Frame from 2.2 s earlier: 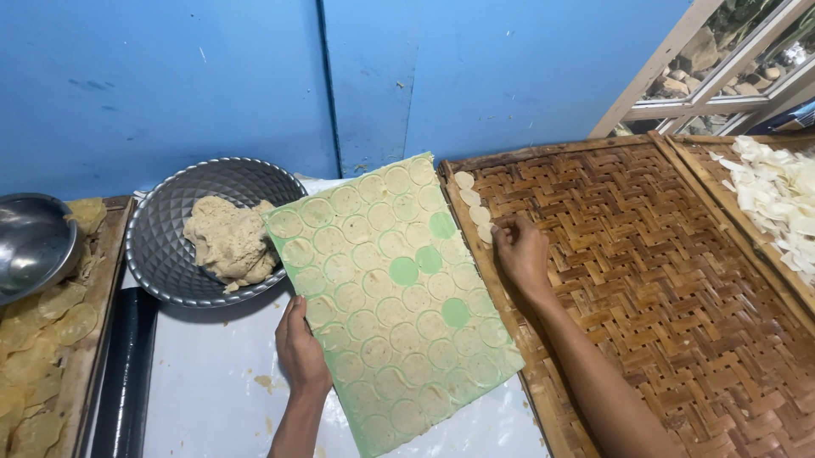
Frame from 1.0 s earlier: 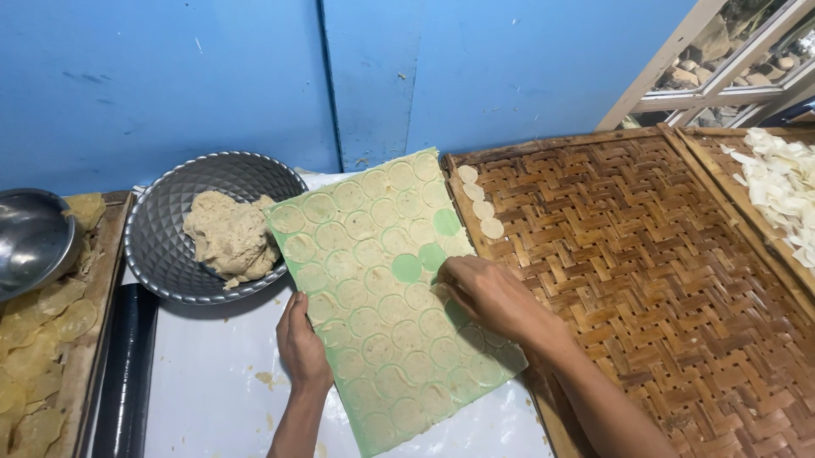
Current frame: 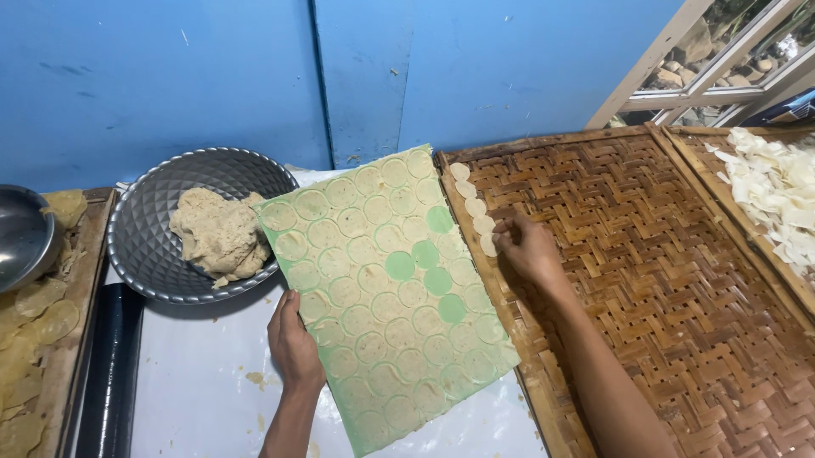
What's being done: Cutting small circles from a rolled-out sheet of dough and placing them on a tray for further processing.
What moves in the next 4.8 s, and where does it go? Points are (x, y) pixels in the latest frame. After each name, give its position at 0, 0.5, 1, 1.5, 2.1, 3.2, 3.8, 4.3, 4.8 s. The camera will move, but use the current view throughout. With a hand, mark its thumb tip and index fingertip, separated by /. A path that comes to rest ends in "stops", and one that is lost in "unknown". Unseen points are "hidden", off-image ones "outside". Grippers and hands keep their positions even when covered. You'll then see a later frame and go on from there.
small dough circle: (413, 293) (413, 293) (413, 293) (410, 295) (450, 282) (501, 264) stops
small dough circle: (427, 321) (427, 321) (427, 321) (427, 321) (427, 321) (427, 321) (427, 321) (423, 332) (464, 309)
left hand: (289, 300)/(308, 288) (290, 302)/(310, 286) (289, 301)/(307, 299) (290, 304)/(306, 293) (293, 302)/(316, 294) (295, 302)/(317, 298) (291, 301)/(305, 315) (291, 304)/(309, 307) (300, 293)/(311, 305)
right hand: (497, 238)/(497, 236) (496, 236)/(497, 228) (427, 300)/(410, 291) (411, 301)/(408, 294) (462, 277)/(454, 273) (509, 260)/(513, 253) (435, 339)/(423, 328) (430, 336)/(429, 331) (477, 305)/(470, 298)

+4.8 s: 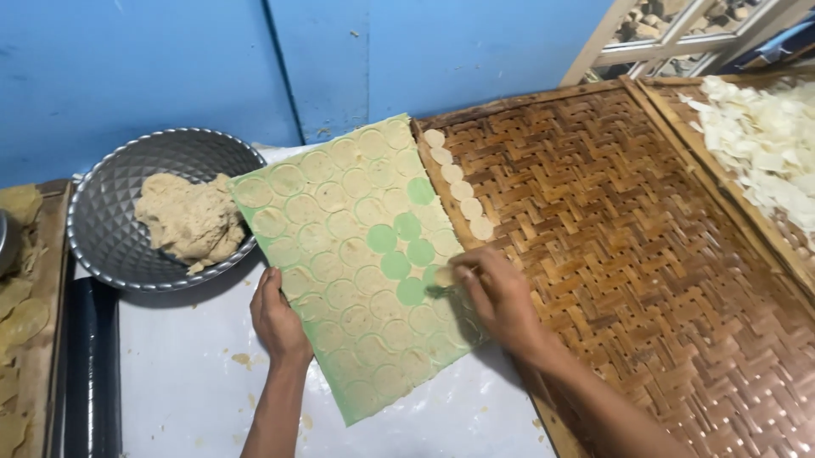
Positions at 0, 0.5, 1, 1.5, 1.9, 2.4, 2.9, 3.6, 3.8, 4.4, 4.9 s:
small dough circle: (444, 276) (489, 250) stops
small dough circle: (383, 304) (383, 304) (383, 304) (383, 304) (383, 304) (389, 306) (496, 286) (496, 271) stops
left hand: (276, 270)/(288, 282) (282, 265)/(296, 281) (281, 265)/(293, 283) (277, 267)/(291, 282) (274, 275)/(297, 271) (276, 279)/(298, 268) (274, 277)/(290, 277) (277, 272)/(292, 281) (275, 271)/(290, 280) (274, 272)/(292, 262) (275, 270)/(295, 262)
right hand: (457, 272)/(450, 265) (494, 248)/(494, 240) (492, 247)/(494, 239) (420, 307)/(415, 297) (394, 311)/(398, 306) (403, 310)/(402, 301) (504, 284)/(499, 280) (500, 272)/(503, 259) (464, 276)/(462, 264) (365, 258)/(369, 250) (375, 247)/(373, 237)

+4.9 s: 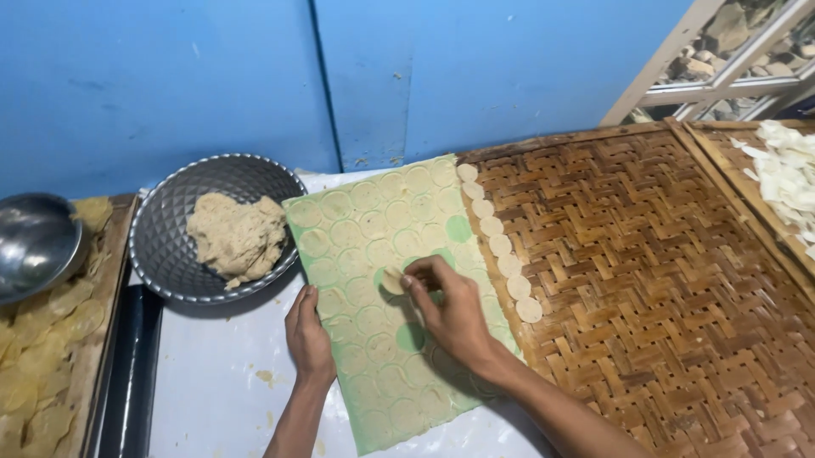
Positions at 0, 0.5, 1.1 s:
small dough circle: (393, 281) (483, 190) (483, 167)
right hand: (409, 281)/(407, 271) (491, 194)/(486, 192) (496, 169)/(495, 162)

